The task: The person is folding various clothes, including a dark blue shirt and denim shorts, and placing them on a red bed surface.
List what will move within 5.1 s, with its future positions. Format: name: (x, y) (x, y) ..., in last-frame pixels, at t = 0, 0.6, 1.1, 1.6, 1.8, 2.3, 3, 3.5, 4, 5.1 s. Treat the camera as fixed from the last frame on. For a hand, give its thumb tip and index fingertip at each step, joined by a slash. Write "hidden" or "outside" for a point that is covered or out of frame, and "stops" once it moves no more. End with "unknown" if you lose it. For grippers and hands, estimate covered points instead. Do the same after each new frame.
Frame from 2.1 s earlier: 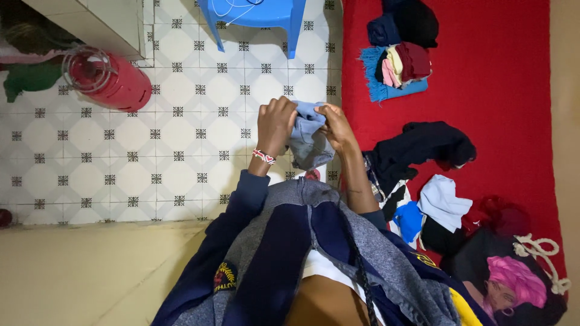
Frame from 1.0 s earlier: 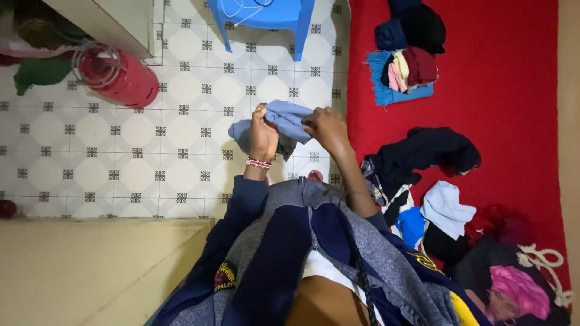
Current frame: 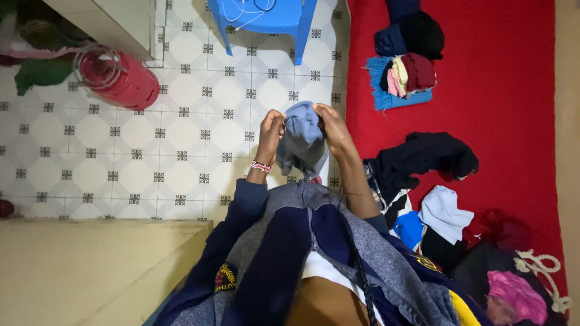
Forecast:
light blue denim jeans: (302, 136) (303, 127) (299, 123) (301, 128) (291, 131) (293, 128) (304, 131) (302, 134) stops
left hand: (281, 117)/(282, 124) (283, 113)/(278, 116) (292, 117)/(294, 113) (292, 118)/(292, 123) (284, 115)/(284, 112) (278, 114)/(285, 113) (283, 111)/(275, 118) (298, 122)/(287, 127) (280, 110)/(287, 117) (302, 122)/(287, 138)
right hand: (315, 108)/(313, 116) (331, 103)/(328, 111) (324, 106)/(316, 110) (308, 111)/(318, 99) (301, 114)/(300, 110) (309, 101)/(302, 108) (324, 101)/(310, 106) (319, 101)/(306, 107) (321, 99)/(315, 101) (311, 101)/(312, 115)

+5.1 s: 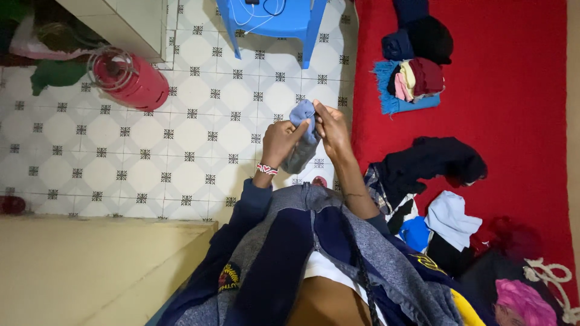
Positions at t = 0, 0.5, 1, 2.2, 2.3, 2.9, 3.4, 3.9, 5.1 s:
light blue denim jeans: (304, 134) (303, 131) (307, 129) (292, 144) (293, 142) (304, 135) (305, 131) (305, 136) (300, 137)
left hand: (308, 123)/(294, 139) (283, 118)/(274, 122) (293, 118)/(292, 115) (275, 110)/(278, 118) (275, 108)/(278, 118) (300, 112)/(292, 112) (285, 109)/(287, 110) (296, 114)/(293, 115) (283, 121)/(281, 123)
right hand: (318, 103)/(319, 117) (333, 97)/(335, 111) (331, 102)/(333, 118) (293, 137)/(295, 135) (295, 131)/(297, 131) (316, 111)/(314, 117) (328, 105)/(324, 108) (318, 122)/(315, 116) (335, 103)/(319, 104)

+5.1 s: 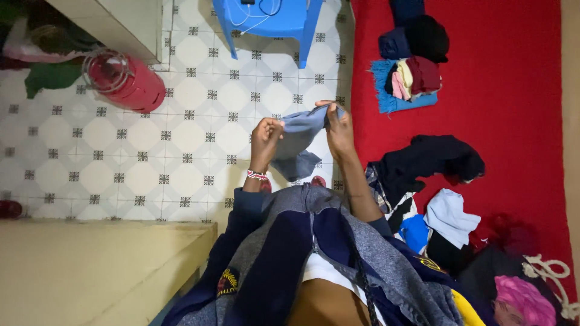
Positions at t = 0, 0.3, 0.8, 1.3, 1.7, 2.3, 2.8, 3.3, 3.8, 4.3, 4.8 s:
light blue denim jeans: (298, 138) (303, 145) (315, 143) (314, 136) (312, 131) (306, 133) (325, 99) (288, 106) (288, 103) (289, 86) (305, 151)
left hand: (281, 122)/(279, 124) (311, 128)/(305, 118) (314, 130)/(301, 116) (307, 124)/(307, 123) (288, 115)/(296, 110) (304, 122)/(295, 112) (312, 100)/(311, 88) (268, 107)/(265, 107) (264, 88)/(271, 80) (240, 75)/(250, 59) (289, 130)/(279, 82)
right hand: (333, 104)/(317, 104) (331, 101)/(315, 110) (352, 101)/(329, 104) (354, 100)/(331, 101) (348, 99)/(328, 104) (344, 95)/(324, 101) (302, 123)/(305, 111) (312, 98)/(320, 85) (291, 131)/(309, 98) (322, 115)/(322, 109) (290, 116)/(287, 104)

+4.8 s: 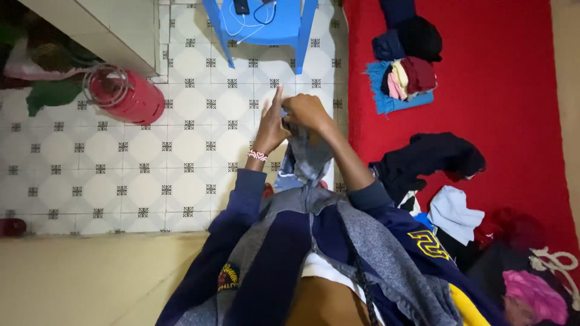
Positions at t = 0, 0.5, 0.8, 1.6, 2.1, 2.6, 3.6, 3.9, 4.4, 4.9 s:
light blue denim jeans: (306, 152) (302, 104) (277, 103) (299, 97) (272, 122) (280, 140) (293, 130) (289, 132) (294, 135) (274, 120)
left hand: (290, 132)/(278, 85) (279, 106)/(277, 96) (253, 106)/(260, 96) (305, 132)/(291, 114) (305, 130)/(302, 123) (278, 119)/(273, 118) (283, 127)/(279, 125) (261, 113)/(258, 113) (266, 111)/(261, 116) (286, 125)/(282, 129)
right hand: (290, 118)/(287, 106) (351, 103)/(351, 96) (316, 109)/(310, 118) (304, 101)/(307, 112) (299, 111)/(304, 111) (288, 129)/(294, 125) (301, 135)/(305, 125) (296, 138)/(304, 127) (315, 133)/(321, 128) (298, 124)/(299, 122)

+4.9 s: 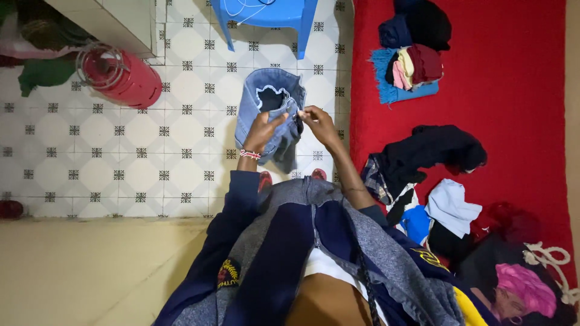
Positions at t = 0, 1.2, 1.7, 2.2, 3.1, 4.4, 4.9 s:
light blue denim jeans: (274, 110) (271, 110) (281, 107) (309, 105) (309, 118) (283, 95) (287, 100)
left hand: (286, 116)/(282, 119) (305, 131)/(303, 123) (302, 133)/(300, 118) (262, 131)/(216, 91) (260, 130)/(252, 104) (257, 81)/(259, 73) (263, 74)/(261, 71)
right hand: (299, 116)/(299, 113) (310, 131)/(317, 93) (312, 112)/(313, 91) (335, 116)/(341, 112) (355, 114)/(360, 96) (299, 111)/(308, 72) (327, 96)/(321, 81)

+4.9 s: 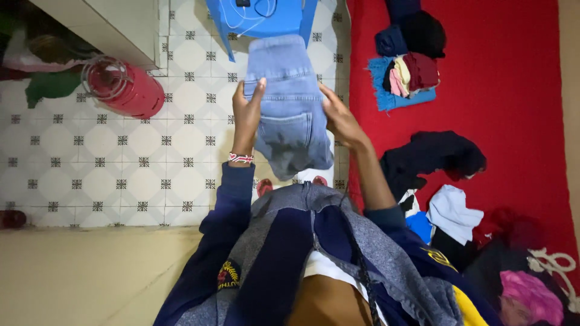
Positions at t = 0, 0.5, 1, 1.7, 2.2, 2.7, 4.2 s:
light blue denim jeans: (286, 107) (288, 116) (287, 126) (299, 115) (283, 108) (269, 109) (283, 110)
left hand: (263, 82)/(261, 79) (269, 84)/(275, 82) (273, 97)/(244, 81) (276, 86)/(276, 80) (260, 91)/(253, 86) (233, 99)/(229, 89) (241, 91)/(242, 85)
right hand: (325, 102)/(319, 88) (314, 104)/(304, 99) (301, 119)/(300, 105) (322, 113)/(317, 104) (334, 108)/(322, 104) (289, 138)/(298, 107) (337, 93)/(342, 76)

